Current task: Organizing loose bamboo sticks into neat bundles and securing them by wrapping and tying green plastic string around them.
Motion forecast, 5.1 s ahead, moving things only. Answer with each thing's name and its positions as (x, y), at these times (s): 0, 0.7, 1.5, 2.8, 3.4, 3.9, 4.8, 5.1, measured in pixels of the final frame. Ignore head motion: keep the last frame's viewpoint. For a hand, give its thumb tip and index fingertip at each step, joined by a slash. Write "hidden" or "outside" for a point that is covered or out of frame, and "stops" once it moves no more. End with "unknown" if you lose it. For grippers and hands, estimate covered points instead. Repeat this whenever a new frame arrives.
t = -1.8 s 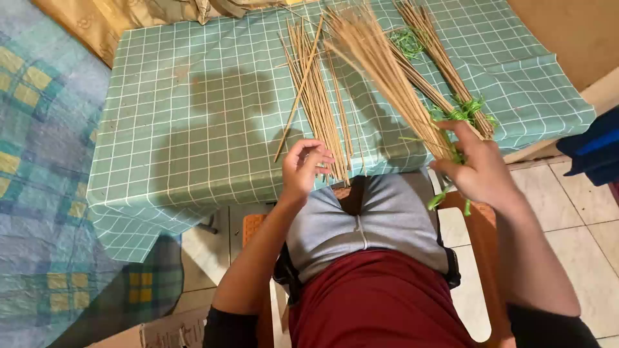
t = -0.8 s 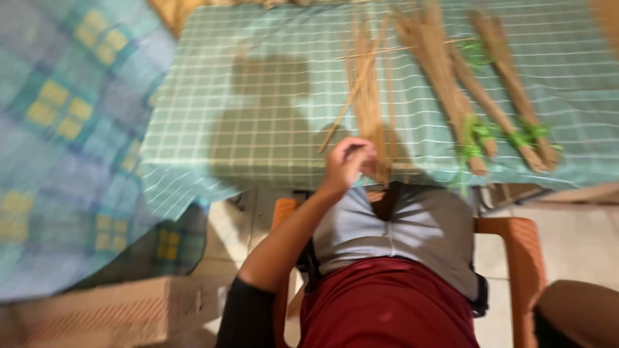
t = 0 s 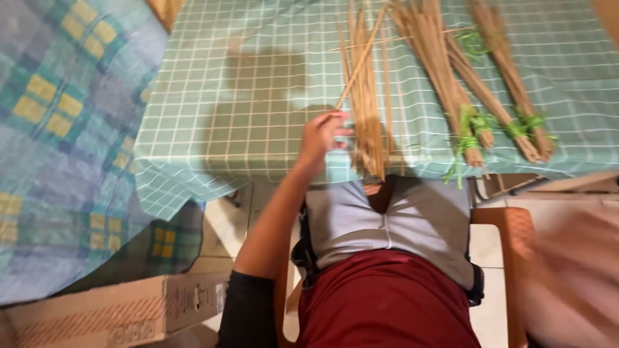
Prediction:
bunch of loose bamboo sticks: (365, 94) (365, 94) (365, 94) (362, 89) (357, 95) (361, 98) (334, 90) (339, 91)
single bamboo stick: (359, 66) (345, 73) hidden hidden hidden hidden hidden hidden
left hand: (344, 119)/(348, 116) (337, 108)/(338, 108) (363, 135)/(360, 124) (370, 136)/(377, 128) (362, 132)/(368, 128) (368, 136)/(375, 137) (338, 117)/(347, 127) (343, 118)/(353, 129)
right hand: (491, 247)/(506, 232) (411, 179)/(405, 175) (389, 172)/(386, 166) (371, 206)/(367, 195) (394, 173)/(388, 166) (391, 202)/(385, 195) (376, 183)/(362, 169) (383, 176)/(378, 172)

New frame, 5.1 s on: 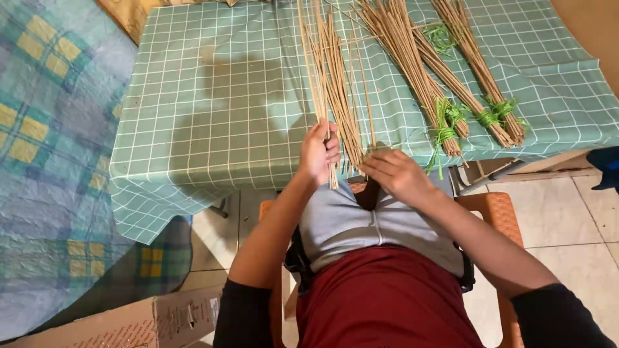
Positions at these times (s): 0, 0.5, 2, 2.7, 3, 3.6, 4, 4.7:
bunch of loose bamboo sticks: (317, 92) (336, 103) (299, 87) (322, 107) (320, 103) (332, 105) (326, 97) (313, 96)
left hand: (324, 118)/(334, 128) (338, 130)/(350, 139) (311, 117)/(324, 134) (331, 125)/(339, 132) (331, 125)/(340, 132) (351, 125)/(350, 131) (347, 127)/(352, 146) (343, 132)/(337, 121)
right hand: (368, 172)/(363, 169) (374, 197)/(372, 191) (366, 173)/(355, 165) (380, 177)/(374, 170) (384, 199)/(378, 190) (361, 222)/(361, 227) (359, 217)/(357, 218) (358, 211)/(354, 213)

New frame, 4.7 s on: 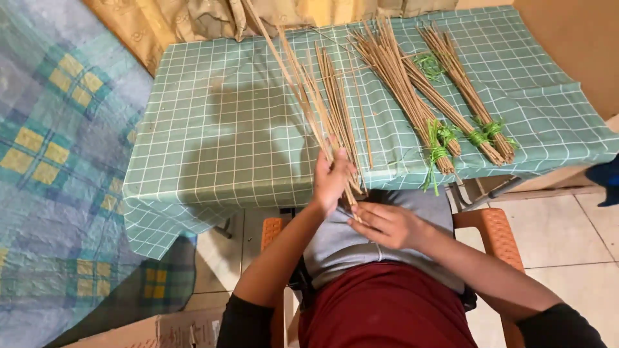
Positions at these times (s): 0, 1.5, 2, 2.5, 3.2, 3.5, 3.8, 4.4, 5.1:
bunch of loose bamboo sticks: (311, 118) (294, 103) (302, 108) (320, 115) (291, 113) (282, 111) (283, 113) (306, 114) (333, 122)
left hand: (340, 150)/(335, 140) (303, 138)/(319, 157) (306, 137)/(321, 157) (325, 148)/(352, 156) (298, 139)/(326, 142) (290, 137)/(313, 147) (291, 136)/(313, 147) (311, 140)/(328, 150) (343, 148)/(355, 168)
right hand: (355, 223)/(351, 225) (362, 209)/(347, 195) (370, 189)/(363, 186) (363, 221)/(357, 222) (343, 224)/(346, 204) (354, 186)/(329, 178) (355, 179)/(346, 176) (382, 185)/(374, 179) (349, 224)/(346, 218)

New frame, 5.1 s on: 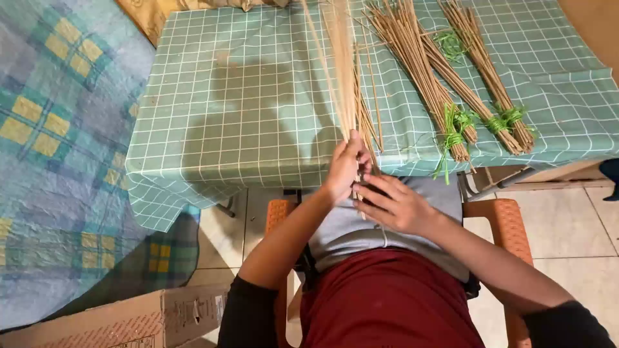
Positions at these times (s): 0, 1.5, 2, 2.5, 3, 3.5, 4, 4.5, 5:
bunch of loose bamboo sticks: (346, 102) (316, 86) (315, 86) (351, 103) (335, 92) (330, 93) (339, 100) (313, 90) (323, 99)
left hand: (355, 130)/(367, 151) (318, 116)/(335, 134) (328, 118)/(344, 133) (364, 136)/(370, 157) (347, 124)/(354, 142) (361, 124)/(360, 139) (342, 122)/(358, 144) (324, 115)/(334, 138) (349, 123)/(361, 139)
right hand: (358, 209)/(355, 203) (378, 167)/(371, 160) (417, 157)/(419, 162) (363, 199)/(360, 187) (414, 141)/(420, 125) (396, 165)/(403, 174) (357, 198)/(359, 189) (365, 166)/(357, 163) (369, 197)/(361, 195)

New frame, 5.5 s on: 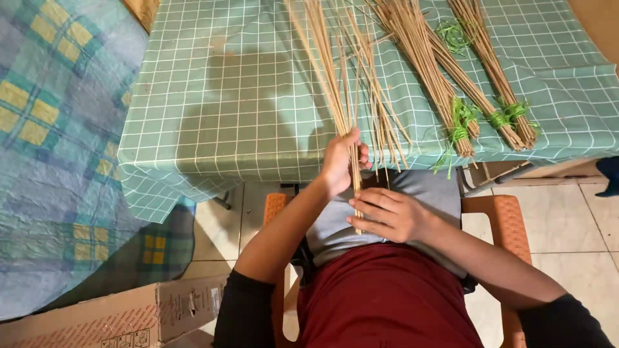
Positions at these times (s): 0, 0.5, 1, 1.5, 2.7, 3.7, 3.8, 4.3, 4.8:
bunch of loose bamboo sticks: (336, 103) (330, 101) (307, 88) (333, 88) (313, 91) (331, 86) (332, 86) (321, 87) (336, 89)
left hand: (358, 129)/(361, 141) (337, 121)/(350, 137) (317, 114)/(335, 134) (337, 115)/(349, 137) (323, 109)/(340, 126) (329, 114)/(345, 136) (329, 113)/(346, 136) (322, 114)/(343, 131) (358, 122)/(361, 140)
right hand: (356, 222)/(348, 219) (354, 227)/(344, 205) (390, 174)/(382, 141) (392, 166)/(386, 162) (352, 218)/(355, 190) (401, 158)/(392, 135) (399, 153)/(394, 144) (422, 146)/(422, 141) (364, 202)/(364, 199)

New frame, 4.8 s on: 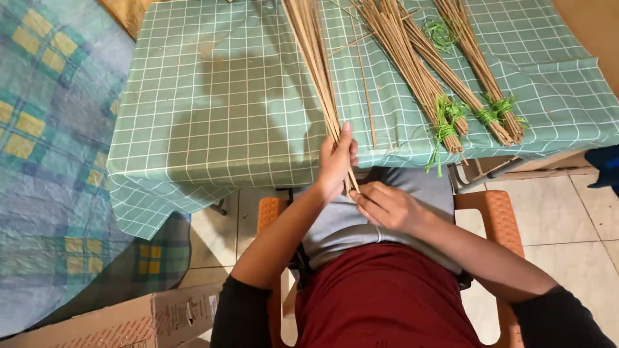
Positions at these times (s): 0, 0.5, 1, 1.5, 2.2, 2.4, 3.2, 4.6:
bunch of loose bamboo sticks: (324, 92) (326, 95) (312, 92) (309, 84) (309, 78) (310, 78) (314, 81) (313, 89)
single bamboo stick: (365, 83) (365, 83) (365, 83) (365, 83) (365, 83) (373, 64) (376, 69) (347, 103)
left hand: (347, 123)/(352, 141) (317, 117)/(344, 141) (309, 117)/(333, 136) (310, 118)/(332, 136) (313, 119)/(334, 138) (314, 119)/(334, 138) (317, 120)/(336, 139) (326, 120)/(339, 133)
right hand: (356, 202)/(356, 200) (350, 207)/(351, 194) (375, 158)/(362, 138) (371, 156)/(367, 146) (385, 147)/(371, 139) (387, 145)/(377, 140) (378, 147)/(369, 140) (374, 166)/(370, 151)

